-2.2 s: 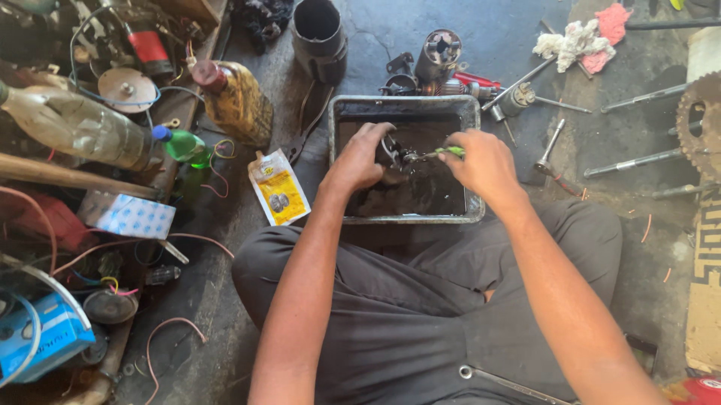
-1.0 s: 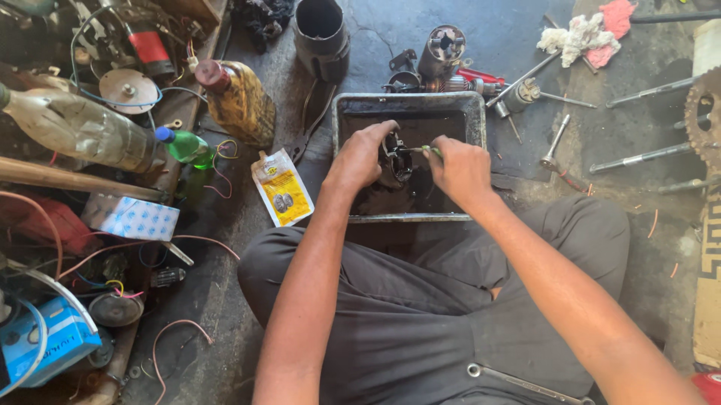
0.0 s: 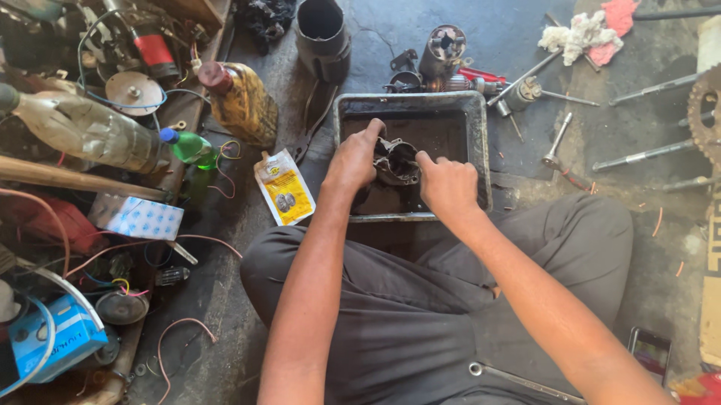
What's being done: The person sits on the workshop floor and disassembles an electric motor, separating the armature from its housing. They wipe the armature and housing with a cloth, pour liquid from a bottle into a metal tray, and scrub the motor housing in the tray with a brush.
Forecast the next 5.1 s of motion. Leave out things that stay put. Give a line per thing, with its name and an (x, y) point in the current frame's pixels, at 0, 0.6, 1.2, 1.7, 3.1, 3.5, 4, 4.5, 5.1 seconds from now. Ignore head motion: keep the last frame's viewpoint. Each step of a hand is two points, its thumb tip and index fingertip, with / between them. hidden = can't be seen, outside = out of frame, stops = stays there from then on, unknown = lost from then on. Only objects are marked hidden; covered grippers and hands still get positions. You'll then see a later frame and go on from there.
dark metal motor housing: (395, 161) (405, 170) (409, 166) (408, 167) (406, 168) (389, 174) (404, 166) (408, 174) (404, 173)
green-handled brush: (421, 166) (420, 180) (418, 190) (414, 191) (427, 194) (460, 180) (440, 177) (428, 184) (426, 183)
left hand: (366, 160)/(379, 129) (381, 164)/(399, 140) (383, 165)/(400, 139) (380, 168)/(395, 139) (382, 164)/(397, 137) (366, 166)/(379, 138) (391, 162)/(401, 129) (396, 166)/(413, 134) (393, 168)/(411, 137)
right hand: (427, 169)/(423, 161) (419, 178)/(417, 180) (421, 201)/(429, 193) (413, 198)/(414, 197) (426, 207)/(426, 197) (460, 184)/(462, 175) (447, 187)/(441, 174) (435, 185)/(427, 174) (437, 184)/(429, 175)

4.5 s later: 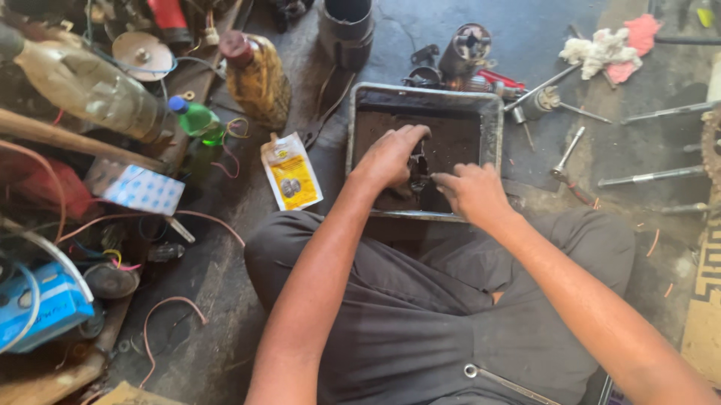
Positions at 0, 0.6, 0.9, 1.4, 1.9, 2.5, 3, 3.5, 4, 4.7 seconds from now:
dark metal motor housing: (418, 171) (415, 170) (416, 173) (414, 170) (418, 173) (418, 175) (415, 169) (404, 128) (398, 149) (417, 167)
green-handled brush: (437, 183) (435, 182) (432, 182) (439, 170) (427, 193) (432, 188) (451, 177) (446, 189) (452, 189) (468, 181)
left hand: (407, 162)/(427, 131) (404, 164)/(426, 134) (405, 163)/(426, 135) (409, 164)/(428, 137) (405, 166)/(430, 139) (406, 166)/(429, 140) (407, 165)/(426, 136) (405, 157)/(390, 119) (405, 168)/(379, 125) (400, 173)/(410, 130)
right hand: (444, 186)/(437, 173) (447, 185)/(440, 174) (445, 188)/(437, 176) (443, 186)/(443, 178) (437, 195)/(437, 188) (436, 191)/(437, 182) (452, 188)/(451, 177) (448, 199)/(452, 184) (459, 196)/(458, 183) (476, 191)/(476, 176)

